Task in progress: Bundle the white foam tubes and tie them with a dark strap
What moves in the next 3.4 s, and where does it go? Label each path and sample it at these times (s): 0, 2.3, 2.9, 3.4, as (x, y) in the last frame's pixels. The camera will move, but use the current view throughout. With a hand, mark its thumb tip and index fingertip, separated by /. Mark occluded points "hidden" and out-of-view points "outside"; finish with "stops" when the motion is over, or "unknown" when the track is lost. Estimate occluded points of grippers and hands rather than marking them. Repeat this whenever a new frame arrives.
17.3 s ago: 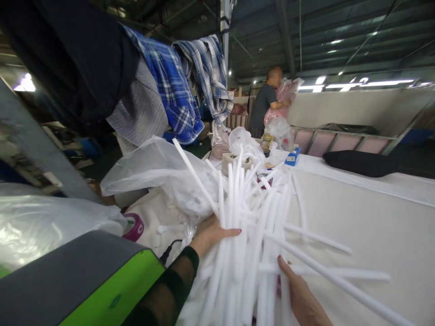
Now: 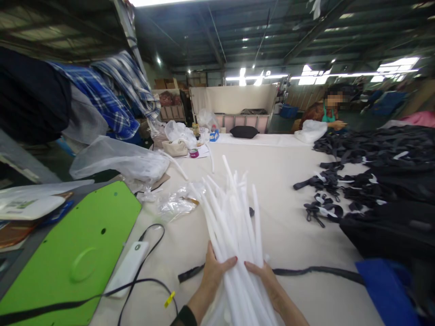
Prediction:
bundle of white foam tubes: (237, 249) (248, 260) (239, 229) (239, 221)
single white foam tube: hidden (427, 268) (243, 197) hidden
left hand: (234, 255)/(215, 241) (253, 254)/(227, 229) (255, 256)/(227, 230) (246, 258)/(229, 231)
right hand: (247, 261)/(245, 252) (394, 251)/(377, 246) (241, 203)/(243, 197) (243, 226)/(251, 217)

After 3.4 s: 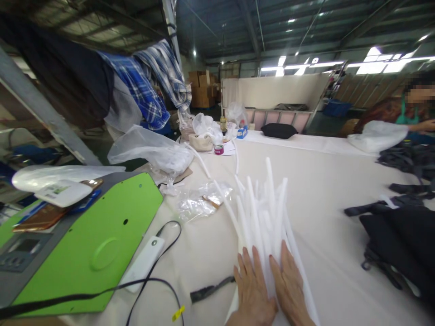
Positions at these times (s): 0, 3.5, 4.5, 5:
pair of curved white foam tubes: (217, 160) (227, 152) (213, 114) hidden
left hand: (271, 297)/(252, 254) (237, 168)/(234, 167) (218, 136)/(212, 123) unknown

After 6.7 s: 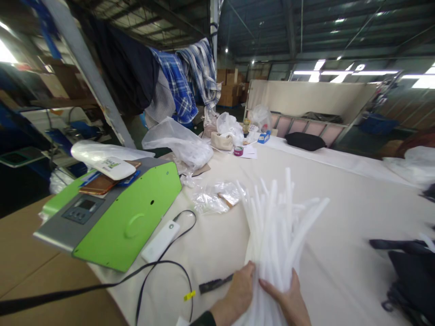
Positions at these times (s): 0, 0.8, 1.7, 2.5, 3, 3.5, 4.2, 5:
bundle of white foam tubes: (273, 254) (269, 256) (266, 251) (267, 250) (266, 242) (266, 236) (264, 237) (263, 241)
dark strap: (217, 283) (235, 276) (227, 226) (242, 220) (248, 219) (244, 216) (256, 212) (251, 233)
single white foam tube: hidden hidden hidden hidden (320, 259) (320, 259) (320, 259) (322, 269)
left hand: (250, 276)/(255, 266) (225, 283)/(229, 268) (235, 238)/(238, 240) (243, 232)/(243, 236) (252, 231)/(253, 230) (244, 229)/(246, 222) (250, 224)/(252, 220) (268, 253)/(272, 245)

